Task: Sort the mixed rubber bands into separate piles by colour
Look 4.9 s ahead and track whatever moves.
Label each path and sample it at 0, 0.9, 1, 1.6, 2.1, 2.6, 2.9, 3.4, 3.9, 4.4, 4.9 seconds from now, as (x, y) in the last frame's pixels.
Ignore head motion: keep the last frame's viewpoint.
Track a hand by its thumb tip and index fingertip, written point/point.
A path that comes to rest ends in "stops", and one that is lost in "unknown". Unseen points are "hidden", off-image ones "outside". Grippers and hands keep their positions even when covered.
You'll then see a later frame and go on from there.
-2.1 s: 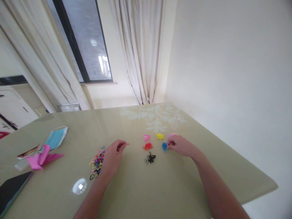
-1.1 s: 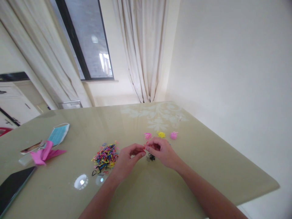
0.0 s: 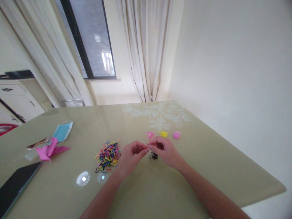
red rubber band: (148, 147) (149, 145) (149, 146) (153, 140) (153, 144) hidden hidden hidden hidden hidden hidden
yellow rubber band: hidden hidden hidden hidden hidden hidden hidden hidden (122, 142) (142, 143) (142, 148)
left hand: (149, 149)/(147, 149) (149, 147)/(147, 149) (149, 148)/(147, 148) (123, 143)/(125, 144) (120, 140)/(125, 138) (119, 141)/(121, 136) (119, 143)/(121, 143) (121, 140)/(123, 141) (125, 140)/(127, 140) (143, 145)/(143, 145) (145, 148)/(141, 146)
right hand: (148, 146)/(149, 148) (149, 146)/(150, 149) (150, 145)/(150, 149) (154, 140)/(154, 143) (155, 144)/(156, 148) (155, 143)/(155, 146) (155, 141)/(155, 144) (159, 138)/(153, 139) (160, 138)/(153, 138) (142, 145)/(142, 143) (143, 148)/(142, 149)

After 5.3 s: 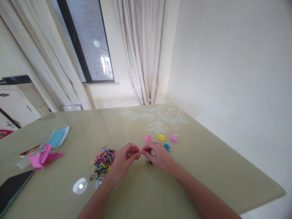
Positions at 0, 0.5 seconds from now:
yellow rubber band: (141, 152) (161, 134)
left hand: (141, 153)/(139, 152) (129, 148)/(130, 148)
right hand: (143, 151)/(143, 153) (162, 132)/(162, 135)

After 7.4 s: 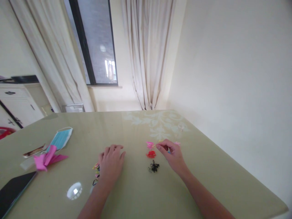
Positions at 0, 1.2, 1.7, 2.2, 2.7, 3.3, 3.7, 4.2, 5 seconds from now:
yellow rubber band: (154, 146) (161, 142) hidden hidden hidden hidden hidden hidden hidden
yellow rubber band: hidden hidden (138, 151) (153, 142) (164, 136) (163, 142) hidden hidden hidden
left hand: (123, 152)/(124, 149) (125, 143)/(124, 143) (138, 151)/(136, 148) (123, 153)/(122, 150) (116, 151)/(116, 153) (116, 147)/(116, 149) (117, 146)/(118, 146) (114, 145)/(117, 144) (141, 153)/(140, 151)
right hand: (157, 145)/(156, 148) (162, 138)/(160, 140) (135, 153)/(137, 155) (156, 141)/(155, 144) (165, 133)/(164, 135) (165, 138)/(164, 142) (157, 139)/(155, 141) (150, 145)/(148, 147) (140, 153)/(140, 155)

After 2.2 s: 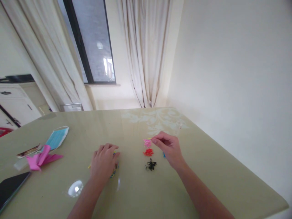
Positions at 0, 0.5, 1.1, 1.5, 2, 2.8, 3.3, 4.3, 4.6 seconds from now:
yellow rubber band: (149, 139) (162, 133) (161, 139) hidden hidden hidden hidden hidden hidden
yellow rubber band: hidden hidden hidden hidden hidden (136, 150) (157, 137) hidden hidden
black rubber band: hidden hidden hidden hidden hidden hidden (121, 147) (133, 148) (138, 152)
left hand: (119, 151)/(119, 148) (113, 150)/(113, 151) (112, 146)/(113, 148) (113, 144)/(115, 145) (111, 143)/(114, 142) (137, 151)/(137, 149) (119, 151)/(120, 148) (131, 148)/(133, 147) (137, 152)/(138, 149)
right hand: (152, 139)/(151, 142) (163, 130)/(162, 133) (163, 135)/(162, 139) (154, 137)/(153, 139) (147, 143)/(145, 145) (136, 152)/(136, 153) (161, 136)/(160, 138) (150, 141)/(149, 142) (139, 151)/(138, 153)

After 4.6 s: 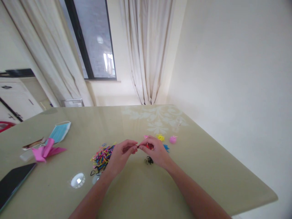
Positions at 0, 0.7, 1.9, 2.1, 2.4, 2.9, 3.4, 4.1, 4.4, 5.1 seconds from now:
black rubber band: (138, 147) (151, 141) (151, 157) hidden hidden hidden hidden hidden hidden hidden
pink rubber band: hidden hidden (134, 146) (140, 149) (141, 149) (157, 131) (147, 138) hidden hidden hidden
blue rubber band: hidden hidden hidden hidden hidden hidden hidden (132, 143) (137, 145) (158, 133)
left hand: (137, 147)/(138, 145) (115, 146)/(115, 147) (134, 144)/(134, 145) (139, 149)/(139, 151) (140, 150)/(140, 151) (119, 144)/(121, 145) (118, 141)/(119, 143) (131, 142)/(132, 144) (136, 146)/(137, 147) (121, 146)/(122, 148)
right hand: (139, 146)/(138, 148) (154, 140)/(155, 142) (150, 156)/(151, 157) (140, 149)/(142, 150) (141, 148)/(143, 150) (160, 131)/(160, 133) (148, 138)/(148, 140) (137, 144)/(137, 142) (136, 144)/(137, 146) (161, 132)/(161, 134)

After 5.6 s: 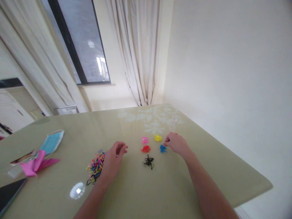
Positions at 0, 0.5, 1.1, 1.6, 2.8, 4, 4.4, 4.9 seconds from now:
yellow rubber band: hidden (135, 150) (149, 138) (157, 132) (158, 136) hidden hidden hidden
pink rubber band: hidden hidden hidden hidden hidden (154, 134) (145, 139) hidden
left hand: (125, 145)/(125, 147) (136, 150)/(136, 150) (113, 152)/(113, 154) (113, 148)/(113, 150) (116, 146)/(119, 147) (115, 151)/(117, 154) (117, 147)/(119, 148) (133, 147)/(132, 146)
right hand: (165, 145)/(166, 145) (135, 151)/(137, 152) (150, 138)/(151, 140) (157, 133)/(158, 133) (159, 131)/(158, 133) (153, 135)/(155, 136) (146, 137)/(145, 139) (132, 149)/(134, 147)

